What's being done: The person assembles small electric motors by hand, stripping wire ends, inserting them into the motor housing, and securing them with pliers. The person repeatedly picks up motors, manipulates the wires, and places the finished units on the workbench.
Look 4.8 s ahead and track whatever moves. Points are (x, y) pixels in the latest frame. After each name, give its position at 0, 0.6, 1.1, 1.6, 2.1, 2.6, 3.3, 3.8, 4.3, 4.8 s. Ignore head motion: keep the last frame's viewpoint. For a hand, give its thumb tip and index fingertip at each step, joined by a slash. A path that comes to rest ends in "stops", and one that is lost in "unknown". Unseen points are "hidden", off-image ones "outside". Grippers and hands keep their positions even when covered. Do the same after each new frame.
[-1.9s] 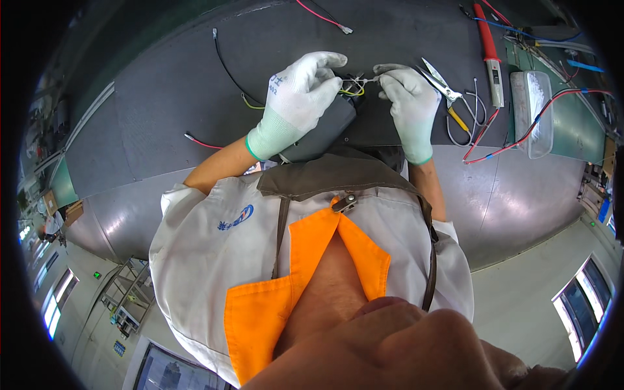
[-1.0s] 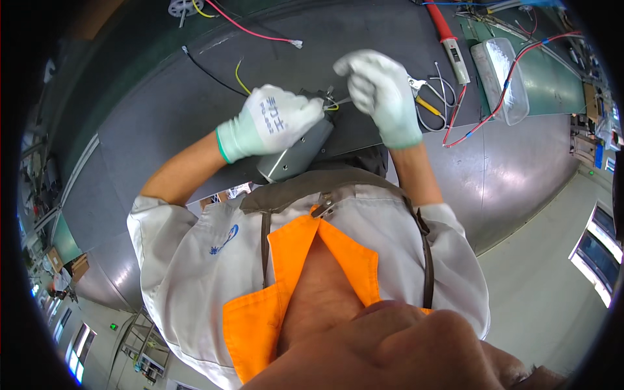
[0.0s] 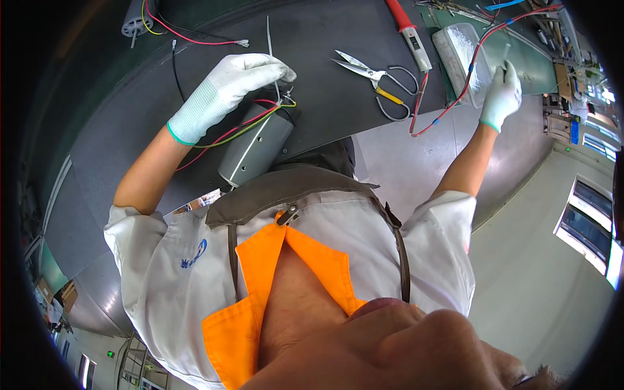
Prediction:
grey cylindrical motor with wires: (255, 144) (255, 144) (255, 144) (255, 144) (258, 143) (251, 146) outside (152, 2) stops
scissors with a yellow handle: (375, 76) (368, 99) (331, 112) (338, 107) (370, 76) stops
blue test lead with black clip: outside outside outside outside outside outside outside outside (297, 57) (273, 24)
white cable tie: (271, 54) (273, 61) (284, 63) (252, 76) hidden hidden hidden hidden hidden hidden
left hand: (277, 70)/(287, 76) (273, 50)/(288, 66) (282, 39)/(286, 40) (245, 47)/(251, 49) (218, 164)/(198, 133) (168, 62)/(153, 56) outside/(157, 2) (193, 45)/(209, 35) (201, 20)/(224, 17) (193, 16)/(212, 8)
right hand: (498, 66)/(503, 61) (382, 127)/(382, 98) (331, 136)/(330, 95) (333, 126)/(343, 88) (319, 110)/(316, 124) (303, 124)/(302, 137) (203, 8)/outside outside (250, 58)/(241, 47) (228, 21)/outside

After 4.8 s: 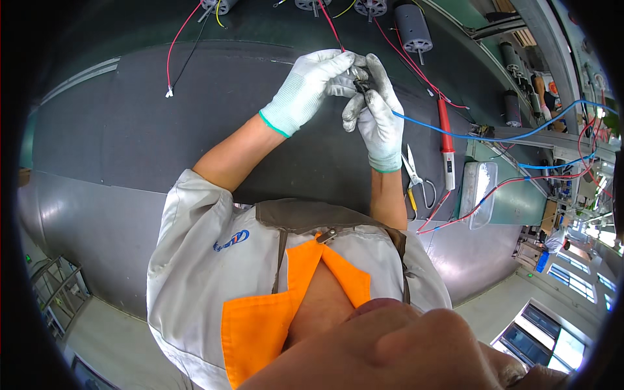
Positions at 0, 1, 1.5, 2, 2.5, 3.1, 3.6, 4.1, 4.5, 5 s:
grey cylindrical motor with wires: (371, 6) (371, 6) (371, 6) (371, 6) (371, 6) outside outside (320, 109) (302, 127) (292, 134)
red and white test probe: (447, 146) (447, 146) (405, 90) (349, 42) (422, 96) (433, 122) stops
blue test lead with black clip: (390, 110) (330, 86) (327, 84) (339, 86) (351, 87) (457, 133) stops
left hand: (346, 55)/(360, 60) (308, 47)/(329, 53) (294, 45)/(316, 49) (300, 46)/(323, 48) (322, 46)/(336, 61) (243, 45)/(231, 23) (267, 51)/(263, 34) (305, 96)/(296, 60) (282, 117)/(269, 97) (286, 77)/(267, 109)
right hand: (377, 92)/(371, 59) (373, 118)/(386, 84) (420, 115)/(423, 101) (375, 58)/(371, 45) (411, 123)/(419, 100) (330, 7)/outside (380, 10)/(386, 5) (344, 146)/(348, 123) (345, 132)/(333, 128) (185, 189)/(192, 181)

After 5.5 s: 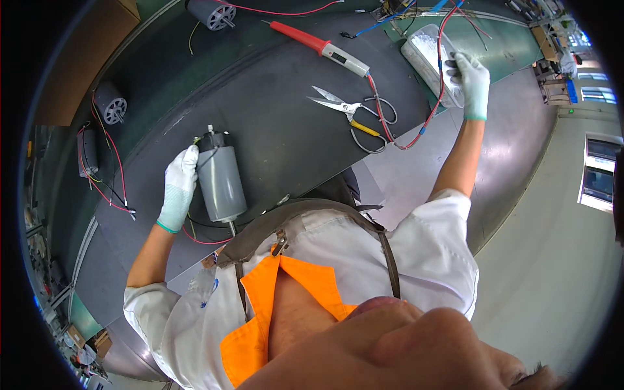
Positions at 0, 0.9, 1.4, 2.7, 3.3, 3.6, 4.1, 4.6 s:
grey cylindrical motor with wires: (219, 177) (239, 183) (235, 193) (246, 190) (255, 185) (255, 187) (261, 192) (251, 187)
scissors with a yellow handle: (350, 108) (350, 108) (350, 108) (350, 108) (350, 108) (350, 108) (350, 108) (320, 125)
white cable tie: hidden hidden (229, 175) (244, 137) (269, 123) (259, 117) (250, 140) (284, 107)
left hand: (191, 147)/(199, 161) (219, 152)/(208, 183) (212, 150)/(211, 186) (238, 138)/(241, 133) (242, 149)/(238, 137) (254, 148)/(251, 147) (258, 165)/(256, 158) (262, 136)/(264, 130)
right hand: (449, 54)/(444, 53) (462, 38)/(458, 35) (247, 156)/(241, 148) (244, 132)/(232, 125) (278, 106)/(274, 107) (265, 92)/(258, 99) (229, 102)/(223, 114) (335, 135)/(330, 112)

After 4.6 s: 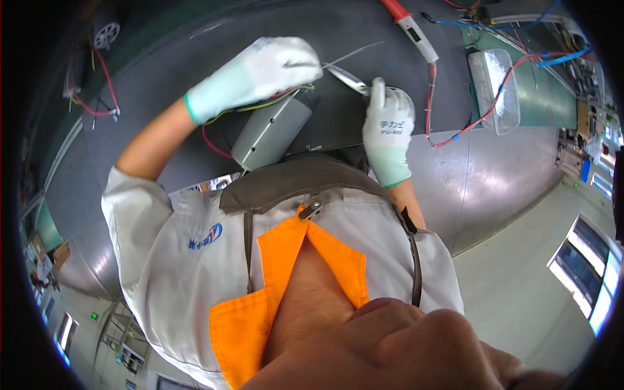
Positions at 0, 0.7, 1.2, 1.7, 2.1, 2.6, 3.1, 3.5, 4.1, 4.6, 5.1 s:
grey cylindrical motor with wires: (273, 130) (272, 127) (272, 127) (257, 135) (164, 11) (106, 35) stops
scissors with a yellow handle: (367, 91) (359, 101) (361, 95) (379, 67) stops
blue test lead with black clip: (440, 21) (440, 21) (440, 21) (440, 21) (440, 21) (440, 21) outside (272, 43) (245, 23) (249, 24) (215, 42)
white cable tie: (346, 57) (308, 38) (258, 47) hidden hidden hidden hidden hidden hidden hidden hidden
left hand: (310, 77)/(311, 71) (313, 25)/(324, 29) (260, 21)/(271, 24) (255, 123)/(237, 81) (156, 10)/(152, 12) (195, 70)/(217, 57) (183, 41)/(205, 29) (167, 43)/(184, 27) (162, 39)/(182, 22) (164, 43)/(183, 23) (154, 53)/(181, 30)
right hand: (376, 107)/(382, 82) (352, 126)/(356, 90) (347, 110)/(362, 78) (304, 98)/(295, 113) (194, 19)/(199, 9) (490, 44)/(484, 34) outside (223, 50)/(211, 31) (206, 29)/(186, 10) (203, 30)/(186, 9) (230, 49)/(220, 6)

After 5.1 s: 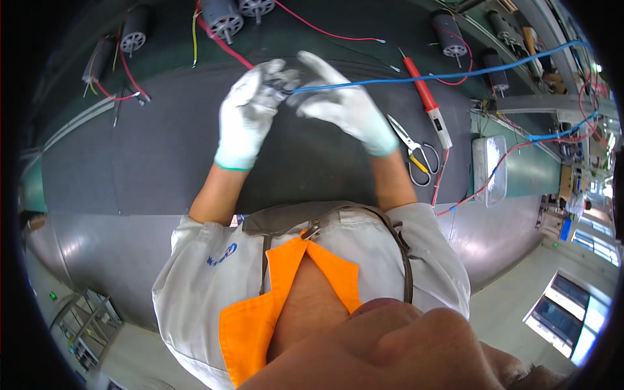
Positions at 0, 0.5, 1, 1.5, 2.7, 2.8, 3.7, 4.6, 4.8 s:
grey cylindrical motor with wires: (256, 5) (256, 5) (256, 5) (256, 5) (277, 112) (286, 134) (283, 148) (281, 161) (284, 162)
red and white test probe: (430, 104) (355, 58) (304, 53) (463, 129) stops
blue test lead with black clip: (298, 90) (296, 86) (307, 82) (323, 77) (453, 114) stops
left hand: (248, 74)/(277, 65) (239, 69)/(266, 59) (247, 66)/(272, 58) (263, 55)/(287, 63) (274, 93)/(265, 59) (274, 116)/(267, 82) (262, 101)/(262, 141) (270, 123)/(267, 116) (272, 127)/(269, 119)
right hand: (315, 104)/(312, 59) (384, 88)/(385, 69) (336, 64)/(329, 48) (356, 92)/(353, 59) (313, 149)/(308, 109) (331, 154)/(323, 117) (239, 228)/(238, 218) (498, 167)/(495, 160) (499, 152)/(499, 150)

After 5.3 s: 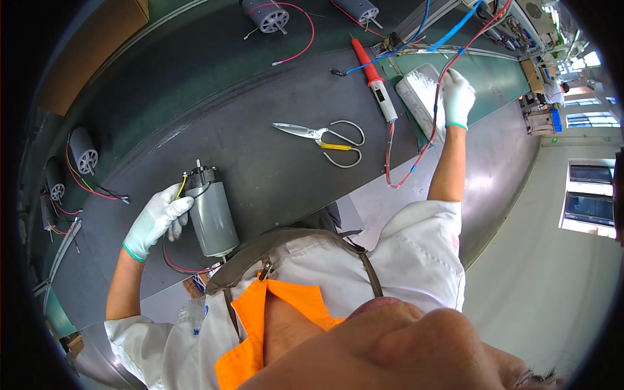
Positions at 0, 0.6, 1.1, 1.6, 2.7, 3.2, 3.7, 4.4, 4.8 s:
grey cylindrical motor with wires: (210, 213) (212, 219) (215, 223) (218, 221) (231, 217) (237, 216) (228, 219) (236, 212) (236, 212)
scissors with a yellow handle: (317, 134) (317, 134) (317, 134) (317, 134) (317, 134) (317, 134) (317, 134) (345, 179) (279, 172)
white cable tie: hidden hidden (192, 167) (203, 162) (219, 161) (230, 143) (227, 167) (236, 122) (228, 135)
left hand: (193, 198)/(191, 204) (178, 188)/(186, 218) (190, 180)/(194, 177) (198, 173)/(205, 168) (215, 174)/(210, 158) (225, 183)/(222, 177) (219, 195)/(216, 183) (236, 138)/(239, 144) (231, 129)/(240, 120)
right hand: (444, 73)/(445, 71) (204, 213)/(190, 206) (204, 167)/(190, 156) (207, 164)/(196, 147) (225, 154)/(219, 147) (234, 119)/(230, 122) (213, 142)/(211, 152) (361, 192)/(353, 165) (289, 196)/(278, 156)

